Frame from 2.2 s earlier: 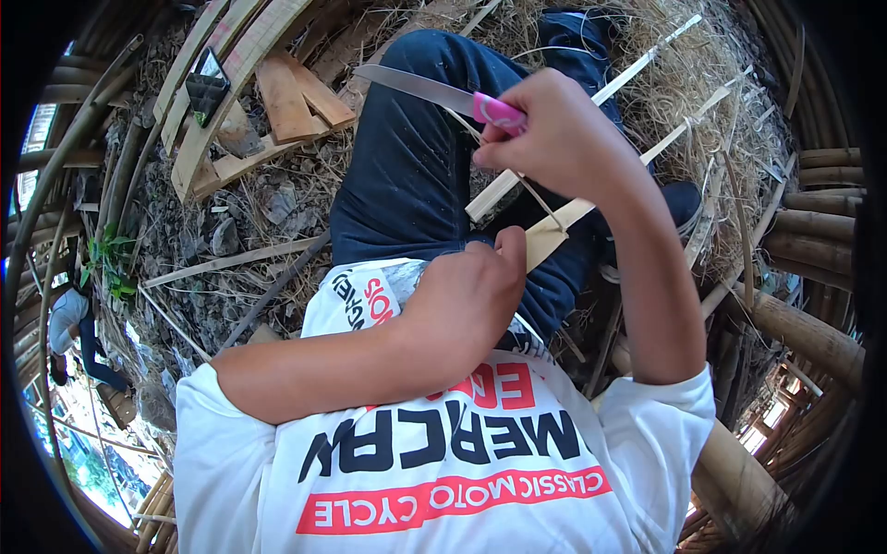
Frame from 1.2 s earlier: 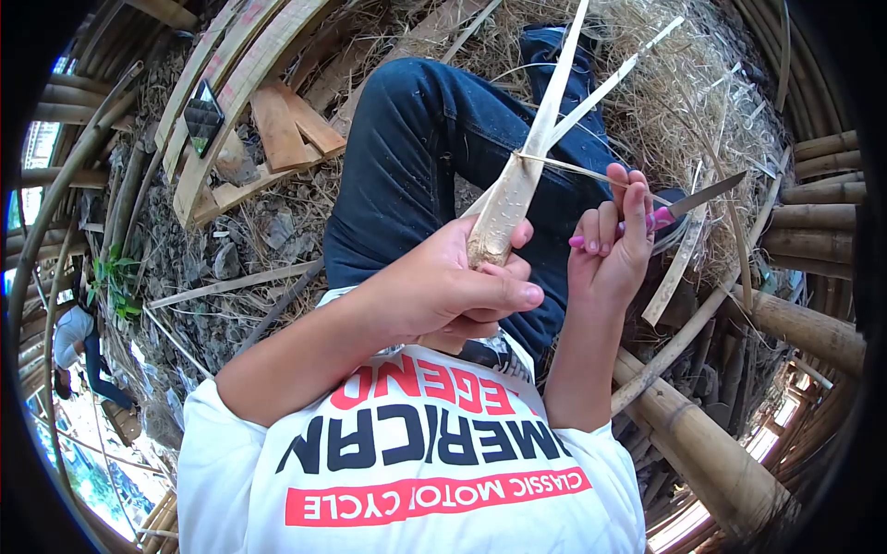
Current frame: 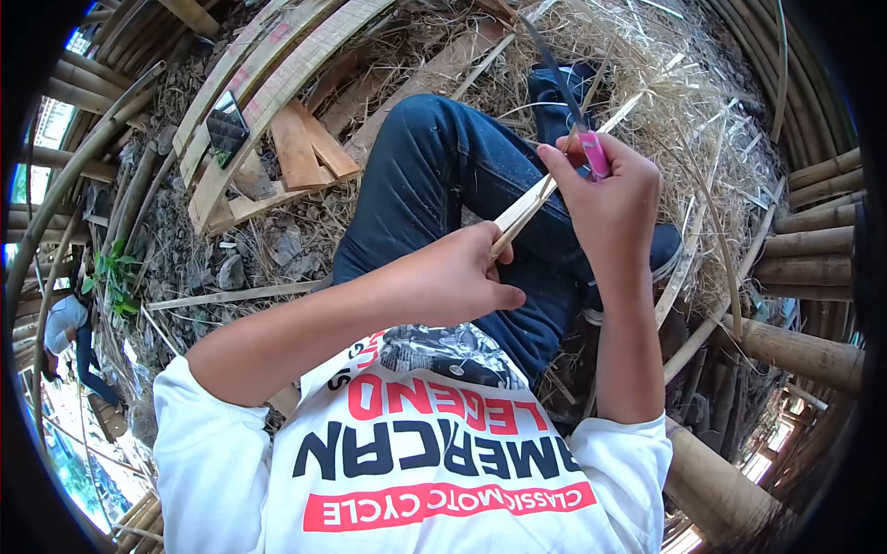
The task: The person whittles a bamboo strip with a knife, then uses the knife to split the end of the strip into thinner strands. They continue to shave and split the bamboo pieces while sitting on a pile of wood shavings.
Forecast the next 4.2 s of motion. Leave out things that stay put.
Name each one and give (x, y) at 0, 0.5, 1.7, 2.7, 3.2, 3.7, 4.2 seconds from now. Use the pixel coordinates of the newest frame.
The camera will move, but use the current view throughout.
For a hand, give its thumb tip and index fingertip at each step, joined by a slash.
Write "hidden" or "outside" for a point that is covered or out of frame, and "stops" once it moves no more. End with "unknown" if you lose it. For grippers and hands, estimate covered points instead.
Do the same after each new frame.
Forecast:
knife with pink handle: (583, 132) (626, 167) (667, 220) (672, 237) (673, 245) (557, 121) (657, 170)
wide tapered bamboo strip: (539, 198) (557, 210) (561, 220) (606, 222) (584, 199) (583, 209) (579, 190)
left hand: (524, 296)/(505, 264) (542, 303)/(521, 268) (541, 309)/(527, 273) (591, 339)/(594, 295) (570, 286)/(561, 248) (528, 228)/(535, 211) (525, 232)/(506, 220)
right hand: (549, 144)/(566, 144) (593, 170)/(590, 164) (635, 202)/(622, 202) (625, 223)/(617, 206) (654, 221)/(641, 208) (568, 137)/(580, 135) (641, 179)/(644, 207)

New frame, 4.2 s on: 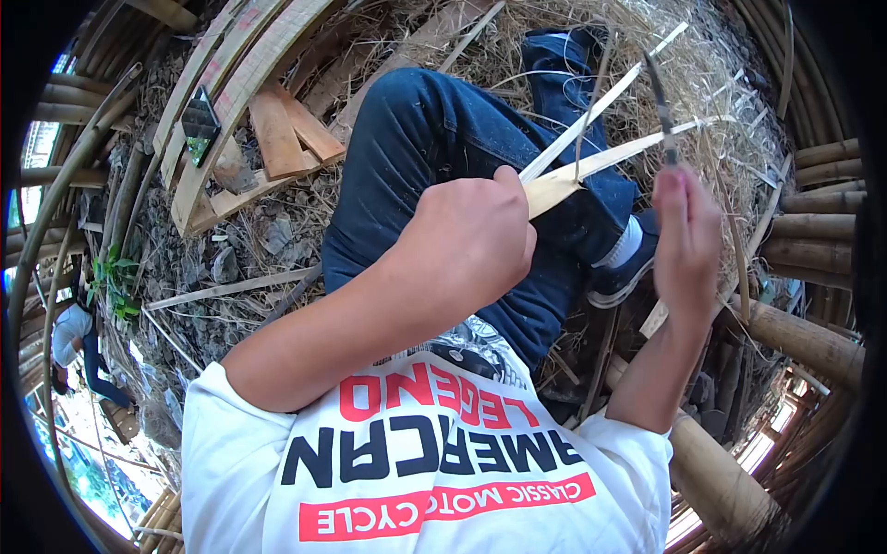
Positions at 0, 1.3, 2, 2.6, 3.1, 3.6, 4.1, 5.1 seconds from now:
knife with pink handle: (671, 150) (580, 195) (622, 229) (573, 226) (602, 214) (586, 216) (596, 233) (659, 241)
wide tapered bamboo strip: (579, 170) (576, 163) (556, 180) (559, 189) (568, 181) (581, 196) (584, 215) (590, 203)
left hand: (518, 219)/(496, 206) (517, 213)/(488, 197) (524, 236)/(501, 252) (532, 243)/(512, 238) (536, 238)/(519, 230) (518, 243)/(503, 224) (539, 272)/(521, 270) (541, 256)/(524, 242)
right hand: (652, 161)/(655, 191) (569, 196)/(576, 224) (613, 218)/(614, 243) (563, 220)/(564, 249) (614, 219)/(597, 260) (600, 222)/(597, 273) (577, 232)/(590, 249) (624, 214)/(627, 200)

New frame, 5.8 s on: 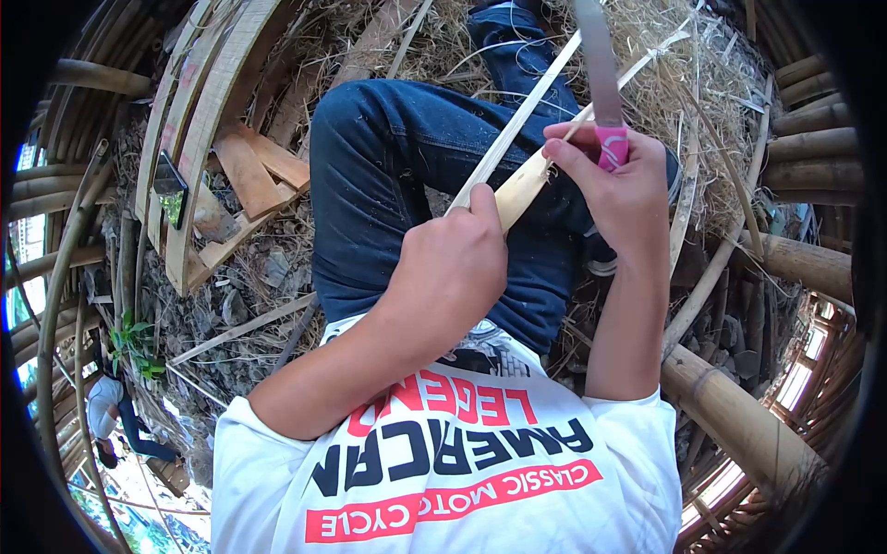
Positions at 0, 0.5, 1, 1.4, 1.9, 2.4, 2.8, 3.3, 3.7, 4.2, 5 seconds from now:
knife with pink handle: (608, 118) (656, 209) (668, 138) (661, 213) (618, 175) (602, 189) (587, 187) (575, 196) (559, 195) (562, 193) (564, 186)
wide tapered bamboo strip: (543, 165) (549, 169) (557, 176) (568, 172) (563, 164) (538, 140) (570, 163) (565, 172) (546, 167) stops
left hand: (494, 227)/(473, 218) (527, 229)/(504, 236) (501, 237)/(486, 226) (528, 237)/(518, 250) (523, 226)/(525, 253) (517, 218)/(507, 209) (498, 244)/(492, 207) (483, 258)/(491, 226) (483, 253)/(471, 223) (496, 259)/(484, 229) (491, 243)/(483, 216)
right hand: (554, 140)/(552, 131) (599, 186)/(598, 174) (612, 145)/(605, 134) (613, 196)/(617, 178) (604, 173)/(601, 156) (606, 185)/(576, 225) (587, 203)/(579, 230) (562, 218)/(570, 238) (543, 206)/(559, 227) (542, 201)/(559, 214) (549, 195)/(569, 219)

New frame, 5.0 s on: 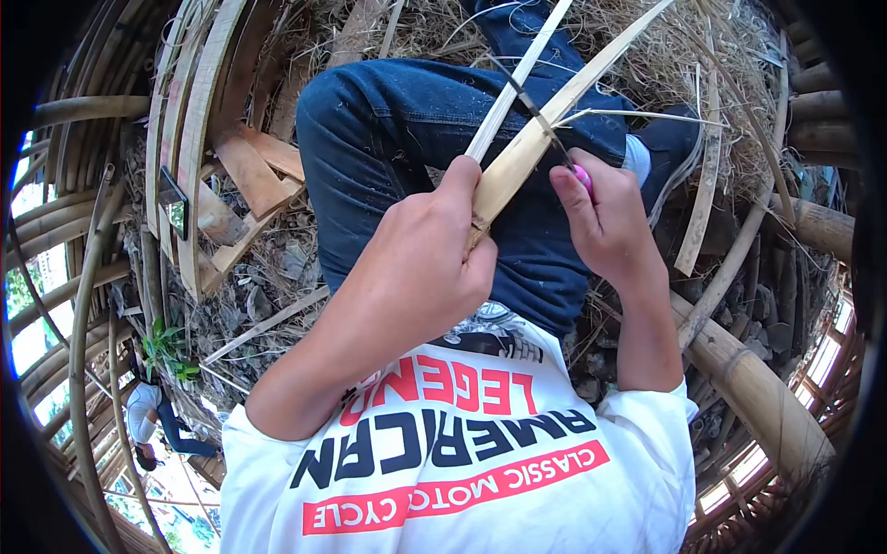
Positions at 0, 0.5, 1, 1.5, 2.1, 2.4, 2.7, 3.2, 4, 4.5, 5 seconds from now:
knife with pink handle: (563, 154) (568, 102) (622, 80) (540, 108) (600, 79) (632, 65) (558, 75) (566, 100) (615, 95) (614, 105) (642, 127)
wide tapered bamboo strip: (535, 136) (527, 110) (533, 96) (509, 102) (412, 98) (475, 92) (493, 94) (494, 104) (511, 123) (500, 115) (510, 125)
left hand: (479, 227)/(468, 197) (492, 181)/(482, 163) (488, 189)/(480, 173) (461, 193)/(456, 168) (432, 190)/(425, 179) (459, 172)/(439, 160) (471, 175)/(435, 165) (470, 183)/(437, 183) (496, 236)/(483, 216) (477, 217)/(449, 193) (488, 229)/(470, 207)
right hand: (544, 166)/(573, 191) (561, 101)/(599, 118) (628, 91)/(621, 127) (536, 115)/(575, 125) (713, 41)/(713, 38) (623, 63)/(612, 84) (508, 81)/(514, 97) (508, 107)/(509, 120) (538, 98)/(540, 100) (545, 89)/(545, 91) (555, 113)/(557, 98)

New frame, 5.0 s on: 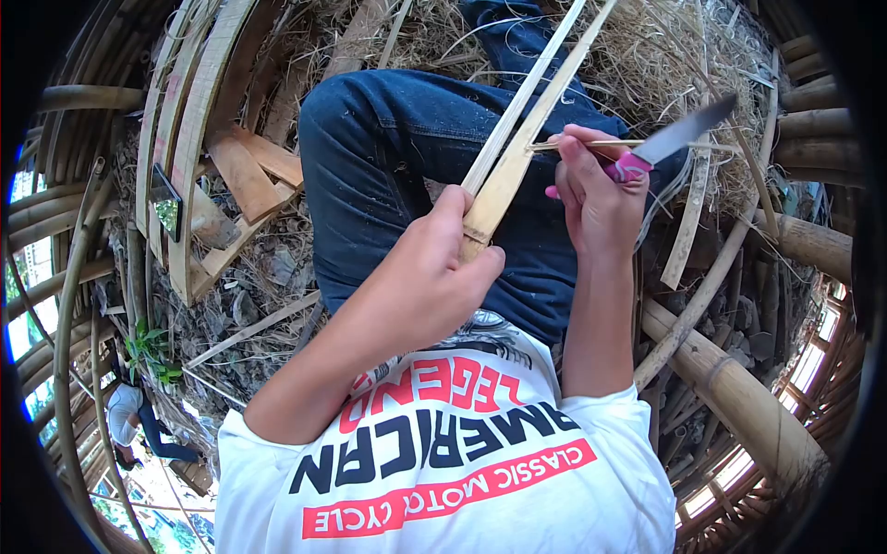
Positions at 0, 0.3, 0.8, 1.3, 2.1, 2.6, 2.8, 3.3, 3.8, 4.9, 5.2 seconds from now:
knife with pink handle: (643, 155) (646, 144) (597, 129) (595, 137) (622, 122) (601, 146) (542, 169) (521, 181) (644, 177) (509, 201) (526, 187)
wide tapered bamboo strip: (521, 147) (530, 160) (499, 139) (500, 143) (505, 167) (496, 152) (507, 159) (495, 169) (493, 163) (489, 177) (495, 182)
left hand: (496, 246)/(479, 223) (489, 256)/(486, 247) (470, 238)/(443, 216) (459, 240)/(435, 209) (456, 260)/(463, 244) (473, 260)/(454, 231) (472, 266)/(449, 230) (458, 275)/(440, 236) (463, 276)/(463, 241) (459, 297)/(463, 254) (449, 285)/(458, 240)
right hand: (563, 138)/(566, 123) (576, 139)/(580, 115) (537, 119)/(541, 143) (544, 137)/(538, 145) (541, 147)/(541, 137) (556, 158)/(564, 182) (538, 185)/(548, 202) (514, 195)/(540, 206) (622, 179)/(618, 203) (496, 216)/(517, 228) (523, 191)/(546, 199)

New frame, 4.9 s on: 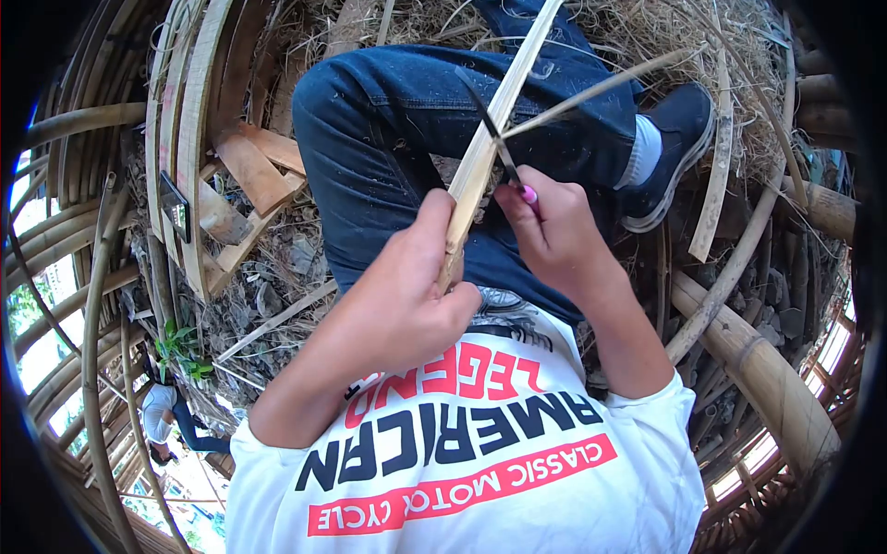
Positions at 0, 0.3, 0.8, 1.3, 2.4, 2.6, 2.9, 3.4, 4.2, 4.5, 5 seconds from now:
knife with pink handle: (511, 170) (531, 153) (551, 149) (602, 68) (585, 82) (578, 68) (542, 54) (530, 63) (641, 105) (769, 118) (731, 144)
wide tapered bamboo strip: (484, 145) (492, 150) (476, 133) (487, 153) (475, 120) (475, 115) (475, 111) (468, 101) (479, 122) (387, 130) (429, 98)
left hand: (459, 279)/(463, 231) (448, 267)/(456, 217) (417, 264)/(429, 213) (424, 263)/(432, 222) (405, 268)/(395, 204) (400, 270)/(389, 212) (393, 246)/(384, 218) (376, 234)/(370, 198) (382, 251)/(374, 203) (332, 259)/(317, 229) (368, 235)/(353, 182)
right hand: (497, 187)/(523, 200) (528, 159)/(555, 166) (535, 162)/(572, 188) (592, 71)/(624, 89) (539, 108)/(556, 127) (532, 83)/(538, 98) (499, 74)/(522, 90) (496, 83)/(508, 93) (565, 79)/(550, 97) (745, 83)/(730, 80) (732, 140)/(706, 140)

